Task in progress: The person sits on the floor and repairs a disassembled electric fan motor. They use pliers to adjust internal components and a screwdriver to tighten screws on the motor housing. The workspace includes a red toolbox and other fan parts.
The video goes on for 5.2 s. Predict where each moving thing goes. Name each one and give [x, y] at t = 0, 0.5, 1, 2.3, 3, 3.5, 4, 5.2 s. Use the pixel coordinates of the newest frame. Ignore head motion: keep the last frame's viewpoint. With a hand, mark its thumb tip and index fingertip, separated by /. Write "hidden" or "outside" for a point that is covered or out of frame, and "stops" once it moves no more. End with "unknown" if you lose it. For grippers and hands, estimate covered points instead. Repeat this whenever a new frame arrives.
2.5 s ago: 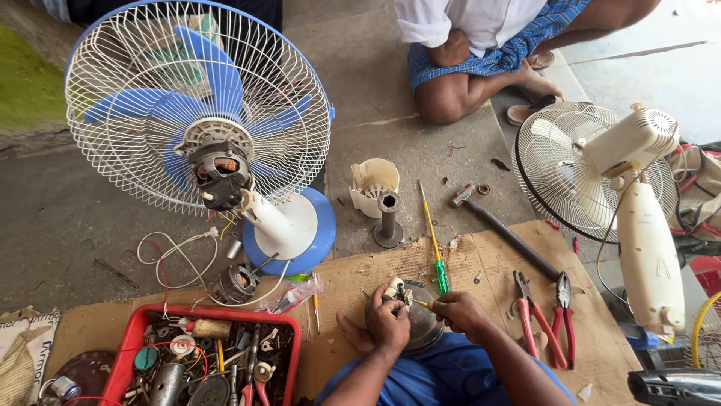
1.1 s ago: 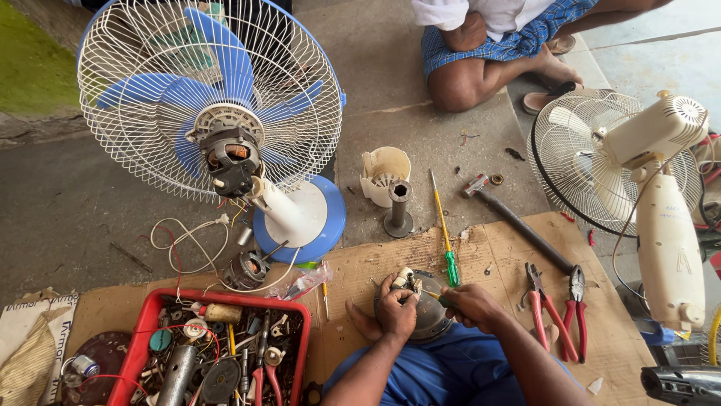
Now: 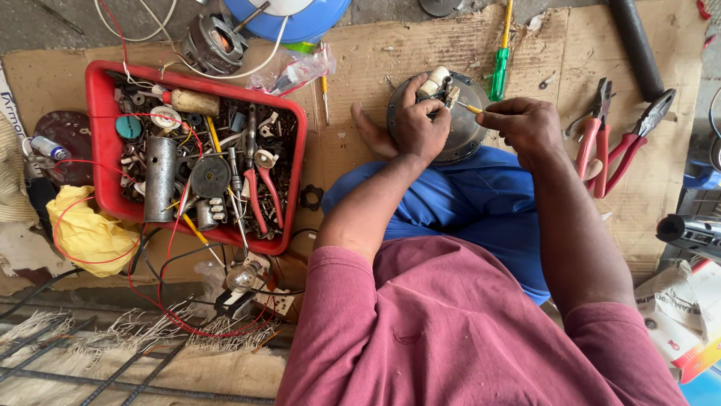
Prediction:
small green and yellow screwdriver: [479, 112] [477, 115] [472, 117] [464, 127] [471, 121] stops
left hand: [448, 98]/[449, 96] [447, 97]/[448, 99] [447, 99]/[444, 102] stops
right hand: [479, 119]/[486, 111] [479, 117]/[477, 122] [475, 117]/[471, 123] [467, 119]/[466, 136] [476, 114]/[476, 115] [474, 112]/[475, 113] [466, 125]/[474, 112] [469, 121]/[474, 117]

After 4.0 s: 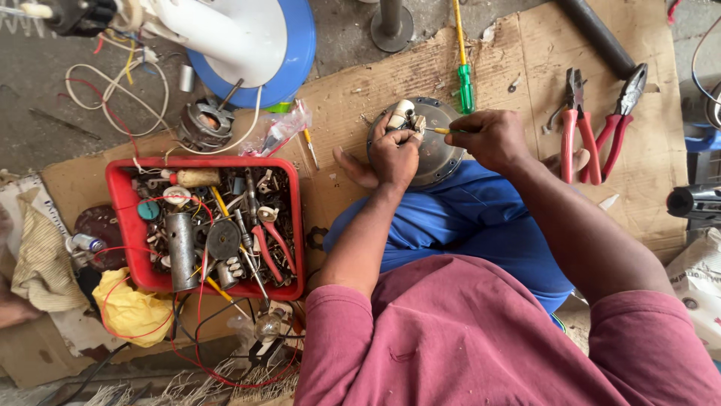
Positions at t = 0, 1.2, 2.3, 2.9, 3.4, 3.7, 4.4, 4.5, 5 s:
small green and yellow screwdriver: [449, 132] [451, 132] [454, 135] [429, 140] [425, 141] [429, 137] [442, 134] stops
left hand: [423, 130]/[419, 126] [424, 129]/[421, 127] [413, 120]/[411, 107] [392, 133]/[388, 126] [381, 140]/[380, 128] [387, 135]/[386, 130] [410, 128]/[403, 125] [413, 128]/[406, 127] [417, 126]/[409, 127]
right hand: [449, 140]/[455, 125] [451, 135]/[456, 129] [459, 140]/[457, 132] [440, 135]/[435, 147] [430, 128]/[432, 148] [433, 129]/[434, 135] [446, 130]/[443, 142] stops

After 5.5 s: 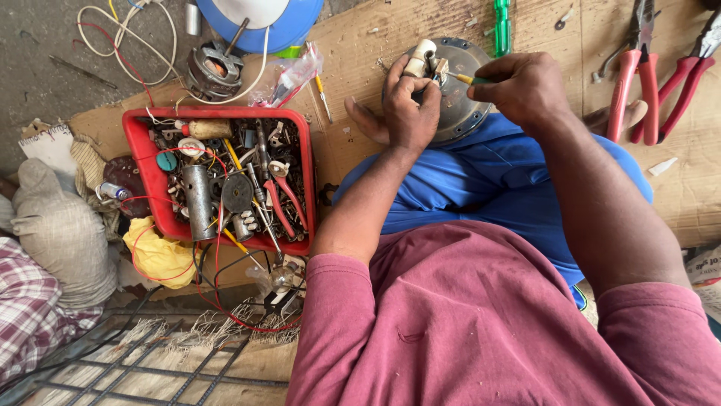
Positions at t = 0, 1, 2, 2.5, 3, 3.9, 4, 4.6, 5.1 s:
right hand: [470, 88]/[479, 71] [479, 69]/[479, 85] [474, 76]/[477, 74] [476, 80]/[477, 100] [469, 102]/[474, 76] [471, 94]/[477, 71] [476, 81]/[484, 66] [472, 91]/[481, 71] [470, 93]/[479, 76]

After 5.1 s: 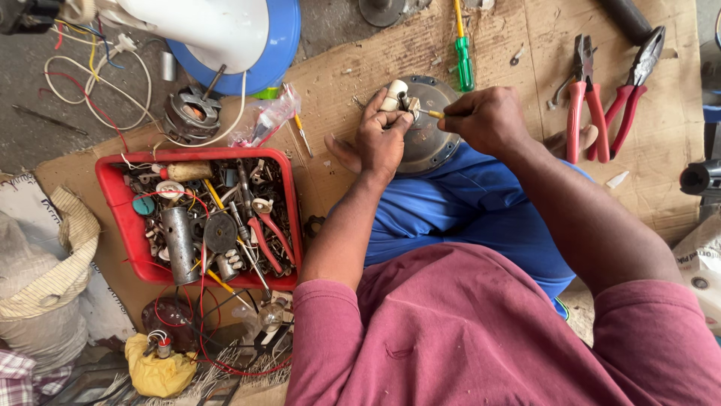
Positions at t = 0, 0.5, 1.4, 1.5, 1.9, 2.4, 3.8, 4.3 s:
small green and yellow screwdriver: [444, 115] [446, 127] [432, 107] [442, 105] [456, 96] [452, 104] [456, 97] [465, 91]
left hand: [411, 111]/[412, 111] [390, 95]/[390, 85] [395, 104]/[380, 91] [400, 114]/[389, 104] [414, 104]/[410, 87] [430, 116]/[437, 103] [432, 109]/[429, 98] [429, 101]/[427, 89]
right hand: [441, 123]/[447, 108] [441, 137]/[440, 134] [418, 108]/[427, 112] [428, 105]/[438, 109] [434, 99]/[445, 102] [432, 116]/[441, 116] [438, 106]/[441, 106] [436, 98]/[439, 89]

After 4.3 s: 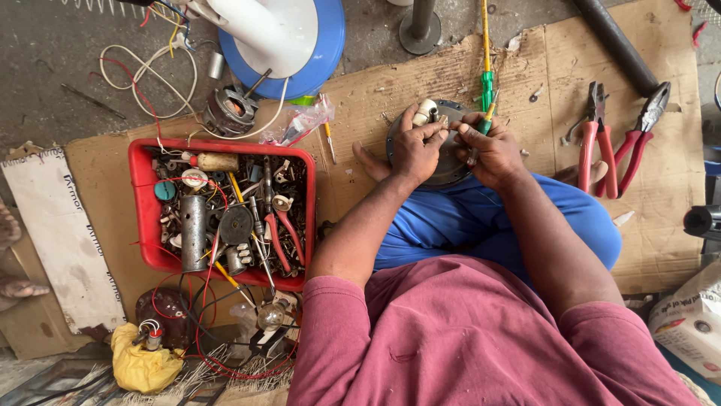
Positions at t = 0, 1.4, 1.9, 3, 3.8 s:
small green and yellow screwdriver: [487, 120] [460, 126] [473, 110] [473, 148] [457, 144]
left hand: [452, 125]/[451, 114] [430, 152]/[438, 144] [437, 145]/[438, 133] [432, 133]/[431, 125] [426, 135]/[424, 126]
right hand: [459, 123]/[463, 116] [442, 140]/[449, 110] [463, 124]/[471, 96] [475, 160]/[477, 146] [460, 156]/[463, 142]

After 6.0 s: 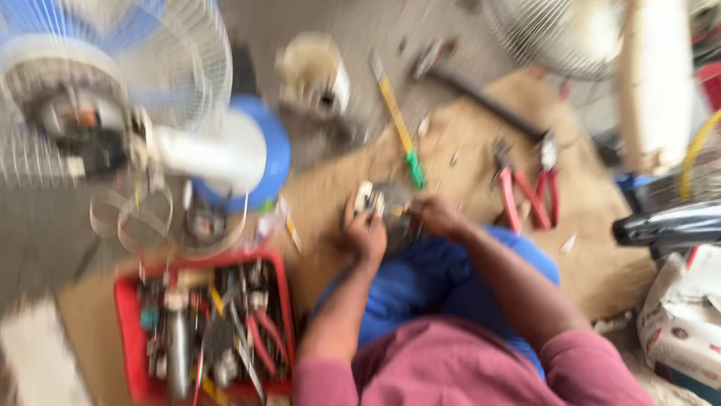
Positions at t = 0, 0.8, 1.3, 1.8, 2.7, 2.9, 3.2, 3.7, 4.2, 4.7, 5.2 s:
small green and yellow screwdriver: [408, 211] [402, 211] [401, 214] [402, 211] [403, 213] [404, 211] [405, 210] [407, 213] [425, 207] [435, 185] [433, 189]
left hand: [378, 204]/[371, 194] [379, 209]/[375, 205] [380, 208]/[375, 205] [381, 209]/[375, 205] [383, 212]/[377, 207] [381, 208]/[376, 206] [382, 210]/[377, 207] [386, 212]/[380, 208] [385, 208]/[380, 204] [367, 198]/[355, 197] [366, 204]/[349, 196]
right hand: [402, 207]/[398, 214] [398, 207]/[402, 215] [396, 206]/[399, 217] [396, 210]/[399, 210] [400, 209]/[405, 213] [396, 204]/[400, 212] [403, 218]/[406, 207] [406, 214]/[411, 212] [423, 210]/[421, 207] [426, 193]/[426, 183] [415, 191]/[424, 185]

